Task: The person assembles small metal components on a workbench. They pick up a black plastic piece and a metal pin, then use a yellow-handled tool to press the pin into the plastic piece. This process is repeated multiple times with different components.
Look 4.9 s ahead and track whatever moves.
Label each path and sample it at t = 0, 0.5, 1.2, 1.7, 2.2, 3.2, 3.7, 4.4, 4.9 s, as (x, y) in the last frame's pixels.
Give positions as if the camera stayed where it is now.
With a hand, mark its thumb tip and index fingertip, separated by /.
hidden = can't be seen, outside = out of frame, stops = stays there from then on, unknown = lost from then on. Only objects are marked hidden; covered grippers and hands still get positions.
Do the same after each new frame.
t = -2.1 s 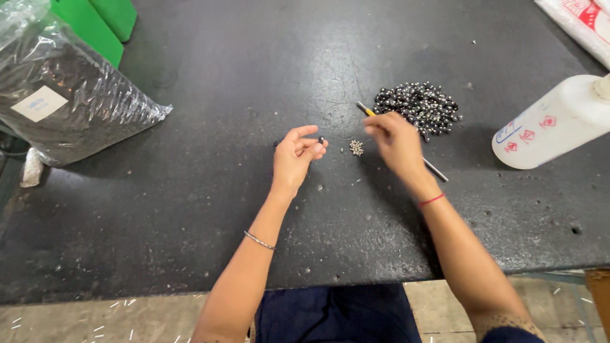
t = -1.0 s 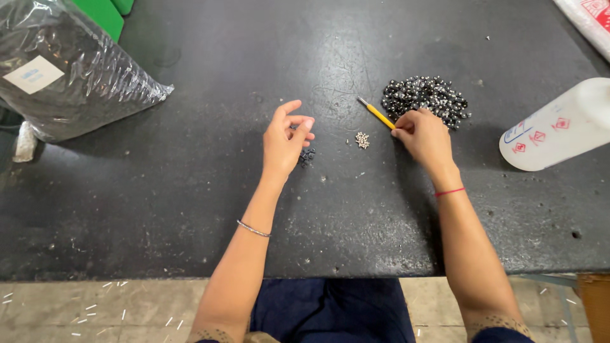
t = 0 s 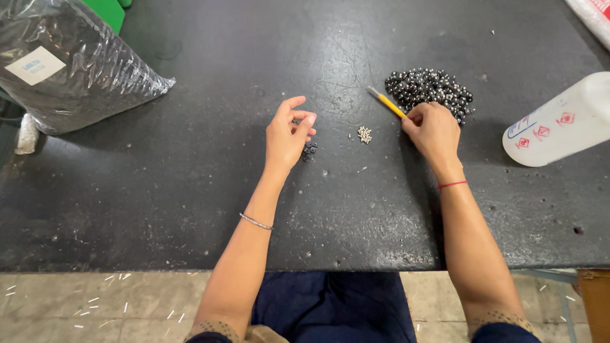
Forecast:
yellow-handled metal tool: (410, 123) (394, 138) stops
small black plastic piece: hidden hidden (319, 146) (325, 138) (332, 131) (341, 129) (345, 133) (350, 137) (349, 137)
left hand: (312, 118)/(303, 99) (299, 114)/(299, 104) (318, 148)/(314, 142) (320, 129)/(317, 127) (329, 136)/(331, 126) (338, 135)/(337, 130) (343, 139)/(340, 134) (345, 141)/(345, 137) (346, 141)/(346, 138)
right hand: (406, 121)/(412, 120) (389, 134)/(394, 130) (385, 129)/(386, 124) (370, 141)/(368, 134) (366, 140)/(365, 135) (359, 128)/(357, 123) (353, 134)/(353, 130) stops

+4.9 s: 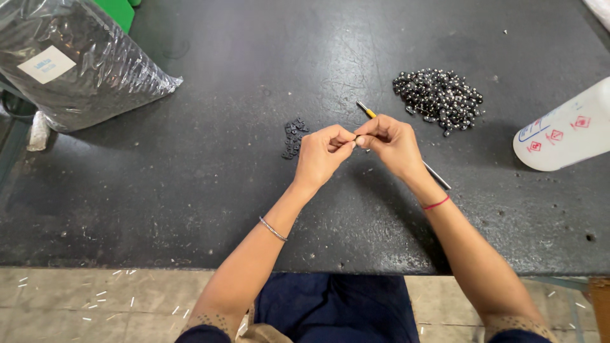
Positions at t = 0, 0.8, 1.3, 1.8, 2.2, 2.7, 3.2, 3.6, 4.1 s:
small black plastic piece: (356, 138) (351, 131) (349, 127) (355, 132) (356, 135) (360, 139) hidden hidden hidden
left hand: (352, 142)/(352, 139) (334, 124)/(336, 118) (343, 133)/(345, 128) (350, 138)/(350, 136) (353, 141)/(352, 137) (357, 144)/(356, 141) (329, 125)/(327, 110) (292, 110)/(294, 102) (304, 129)/(306, 123)
right hand: (359, 139)/(358, 134) (369, 150)/(367, 145) (372, 129)/(367, 122) (362, 134)/(362, 130) (363, 135)/(363, 131) (364, 139)/(362, 136) (419, 104)/(422, 97) (436, 106)/(434, 90) (407, 112)/(404, 102)

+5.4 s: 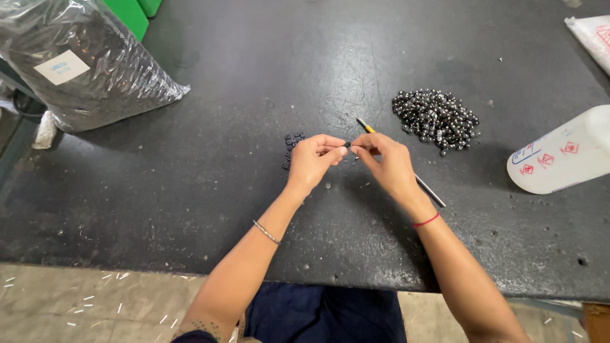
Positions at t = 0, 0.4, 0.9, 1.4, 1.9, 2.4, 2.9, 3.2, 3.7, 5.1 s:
small black plastic piece: (347, 145) (349, 148) (353, 147) (356, 143) (337, 131) (343, 135) (349, 141) (348, 144) (350, 149) (356, 153)
left hand: (342, 150)/(342, 144) (348, 153)/(345, 149) (351, 152)/(349, 148) (352, 148)/(351, 143) (337, 136)/(338, 131) (342, 142)/(345, 131) (347, 148)/(347, 140) (347, 150)/(345, 146) (348, 156)/(346, 150) (355, 160)/(355, 155)
right hand: (355, 149)/(358, 142) (356, 151)/(359, 145) (360, 148)/(356, 142) (365, 143)/(362, 139) (378, 145)/(374, 138) (371, 150)/(370, 143) (372, 145)/(373, 142) (359, 148)/(362, 141) (357, 152)/(359, 146) (360, 152)/(361, 150)

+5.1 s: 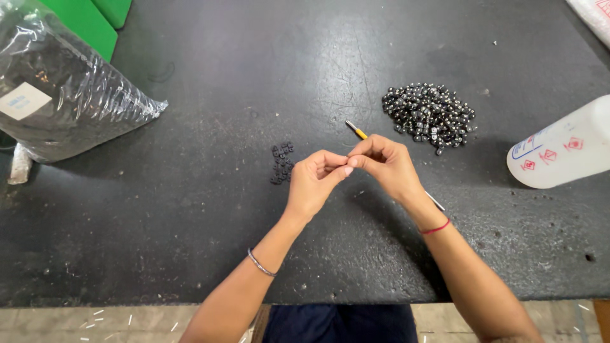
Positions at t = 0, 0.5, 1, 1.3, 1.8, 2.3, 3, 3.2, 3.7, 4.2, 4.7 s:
small black plastic piece: hidden hidden hidden hidden hidden hidden (342, 155) (342, 156) (346, 157) (347, 154) (327, 144)
left hand: (348, 168)/(347, 163) (351, 170)/(349, 166) (277, 131)/(277, 125) (290, 143)/(285, 138) (296, 149)/(292, 145) (332, 154)/(329, 142) (340, 160)/(339, 155) (342, 162)/(339, 157) (342, 162)/(342, 157) (344, 162)/(344, 154) (327, 149)/(325, 143)
right hand: (352, 159)/(353, 156) (354, 159)/(357, 159) (432, 113)/(439, 114) (417, 122)/(416, 117) (363, 158)/(364, 151) (364, 158)/(363, 154) (349, 160)/(350, 152) (349, 160)/(351, 152) (352, 158)/(350, 150) (354, 156)/(351, 150) (363, 153)/(358, 145)

